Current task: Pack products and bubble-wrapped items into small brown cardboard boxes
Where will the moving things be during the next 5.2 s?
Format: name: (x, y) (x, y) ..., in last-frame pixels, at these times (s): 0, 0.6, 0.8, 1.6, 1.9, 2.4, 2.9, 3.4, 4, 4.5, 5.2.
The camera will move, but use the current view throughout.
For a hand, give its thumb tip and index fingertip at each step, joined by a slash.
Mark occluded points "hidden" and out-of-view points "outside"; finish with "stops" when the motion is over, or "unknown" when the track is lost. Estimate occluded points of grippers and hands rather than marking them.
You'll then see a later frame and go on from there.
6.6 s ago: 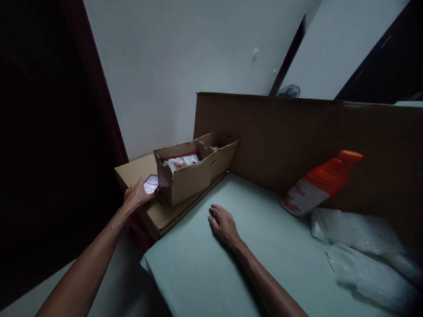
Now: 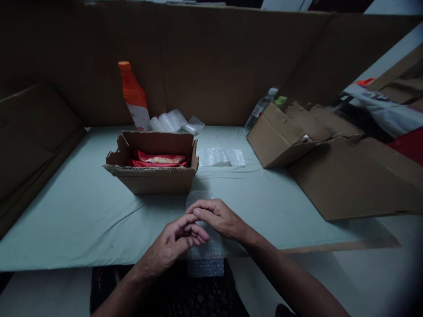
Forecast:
clear bubble wrap sheet: (205, 247) (205, 247) (205, 247) (206, 220) (208, 218) (207, 217) (207, 215) (204, 227) (191, 238) (201, 180) (139, 163)
left hand: (199, 236)/(207, 224) (186, 244)/(198, 219) (178, 245)/(191, 216) (192, 240)/(193, 215) (193, 220)/(191, 205) (193, 236)/(201, 216) (194, 232)/(201, 213) (192, 222)/(193, 208) (186, 230)/(182, 207) (147, 194)/(134, 168) (131, 192)/(133, 174)
right hand: (189, 212)/(184, 218) (195, 213)/(187, 215) (225, 236)/(211, 226) (218, 238)/(210, 234) (228, 238)/(226, 225) (213, 235)/(206, 232) (211, 232)/(205, 227) (210, 240)/(205, 229) (200, 253)/(198, 246) (212, 195)/(216, 195) (165, 171)/(168, 173)

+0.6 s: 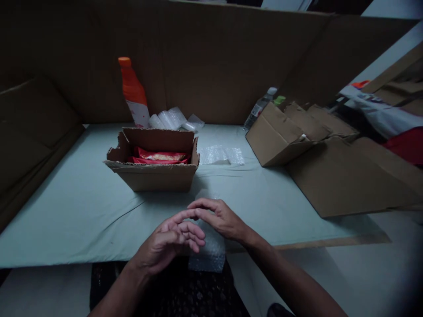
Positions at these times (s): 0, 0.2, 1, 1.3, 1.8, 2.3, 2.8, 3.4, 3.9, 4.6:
clear bubble wrap sheet: (209, 242) (209, 242) (208, 216) (210, 215) (209, 213) (208, 212) (206, 223) (193, 233) (206, 176) (143, 159)
left hand: (188, 239)/(200, 215) (181, 240)/(193, 212) (194, 236)/(195, 211) (194, 217)/(192, 203) (194, 232)/(202, 212) (195, 228)/(202, 210) (193, 219)/(194, 205) (187, 226)/(183, 204) (150, 189)/(139, 163) (133, 187)/(136, 170)
right hand: (197, 209)/(189, 211) (226, 232)/(212, 223) (219, 234)/(211, 230) (229, 235)/(227, 221) (214, 232)/(207, 229) (212, 229)/(206, 224) (210, 236)/(205, 226) (202, 248)/(200, 242) (215, 191)/(218, 191) (167, 168)/(170, 170)

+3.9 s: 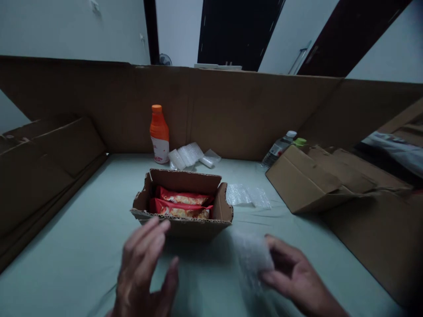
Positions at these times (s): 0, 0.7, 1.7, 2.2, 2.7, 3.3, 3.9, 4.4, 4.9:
small cardboard box with red snack packets: (183, 208) (182, 216) (197, 200) (133, 210) (113, 166) (103, 154) (97, 156) stops
small cardboard box with white carton: (304, 181) (304, 181) (304, 181) (304, 181) (304, 181) (304, 181) (304, 181) (307, 185) (335, 269)
clear bubble wrap sheet: (253, 258) (165, 210) (193, 207) hidden hidden hidden hidden hidden hidden
left hand: (173, 255)/(170, 230) (149, 242)/(159, 226) (156, 217)/(156, 203) (99, 247)/(92, 230) (100, 189)/(92, 186) (110, 183)/(103, 176) unknown
right hand: (258, 270)/(257, 266) (187, 217)/(192, 221) (225, 224)/(222, 221) (167, 211)/(165, 195) (134, 170)/(138, 159) (118, 174)/(120, 168) (171, 246)/(171, 238) (334, 185)/(335, 178) (386, 296)/(369, 291)

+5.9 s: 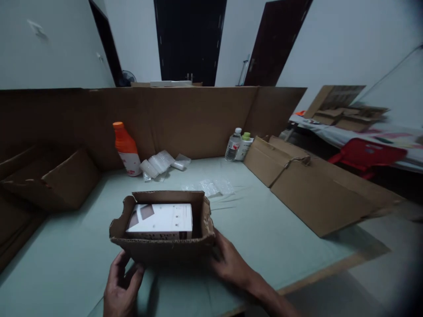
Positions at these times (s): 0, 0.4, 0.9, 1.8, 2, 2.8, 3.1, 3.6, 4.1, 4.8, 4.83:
small cardboard box with white carton: (164, 229) (164, 201) (164, 201) (164, 201) (164, 201) (164, 201) (164, 201) (164, 201) (164, 201) (164, 197) (163, 197)
clear bubble wrap sheet: (209, 188) (209, 188) (216, 197) (225, 241) (225, 237) (221, 241) (217, 256) (207, 259) (206, 262) (191, 181) (191, 182)
left hand: (141, 257)/(129, 246) (148, 233)/(138, 228) (139, 255)/(133, 246) (213, 255)/(215, 240) (214, 248)/(218, 232) (212, 268)/(214, 247) (207, 272)/(212, 254) (198, 264)/(185, 244) (194, 261)/(187, 241) (150, 212)/(150, 193) (150, 212)/(149, 193)
right hand: (203, 254)/(198, 223) (210, 210)/(198, 191) (226, 196)/(218, 196) (257, 264)/(247, 255) (237, 280)/(227, 268) (230, 268)/(222, 261) (235, 277)/(226, 266) (217, 265)/(212, 262) (216, 265)/(209, 257) (196, 178)/(196, 181) (195, 179)/(194, 181)

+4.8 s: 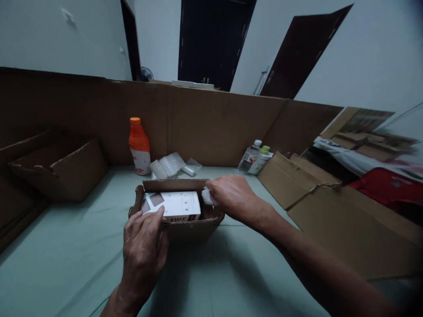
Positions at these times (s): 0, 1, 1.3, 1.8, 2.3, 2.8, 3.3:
small cardboard box with white carton: (177, 211) (176, 214) (175, 214) (197, 229) (174, 226) (81, 254) outside
clear bubble wrap sheet: (208, 196) (203, 208) (202, 207) (223, 227) (200, 213) (132, 213) hidden
left hand: (161, 227)/(166, 207) (138, 239)/(118, 219) (142, 231)/(133, 220) (158, 250)/(148, 234) (133, 252)/(127, 236) outside/(32, 305) outside
right hand: (212, 193)/(211, 196) (231, 200)/(224, 196) (217, 229)/(215, 210) (225, 256)/(222, 238) (207, 241)/(205, 223) (149, 237)/(140, 220) (85, 229)/(85, 204)

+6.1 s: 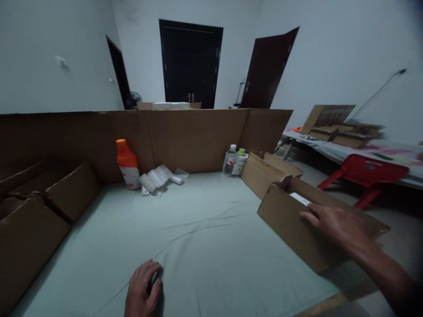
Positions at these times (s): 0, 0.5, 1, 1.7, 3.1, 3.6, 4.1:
small cardboard box with white carton: (314, 225) (217, 226) (214, 230) (213, 227) (196, 222) stops
left hand: (156, 278)/(159, 267) (152, 277)/(154, 263) (154, 276)/(155, 263) (173, 264)/(174, 251) (165, 260)/(160, 243) (163, 259)/(159, 244) (162, 262)/(160, 248)
right hand: (300, 216)/(305, 217) (222, 227)/(223, 231) (263, 222)/(258, 217) (236, 254)/(233, 240) (220, 250)/(218, 237) stops

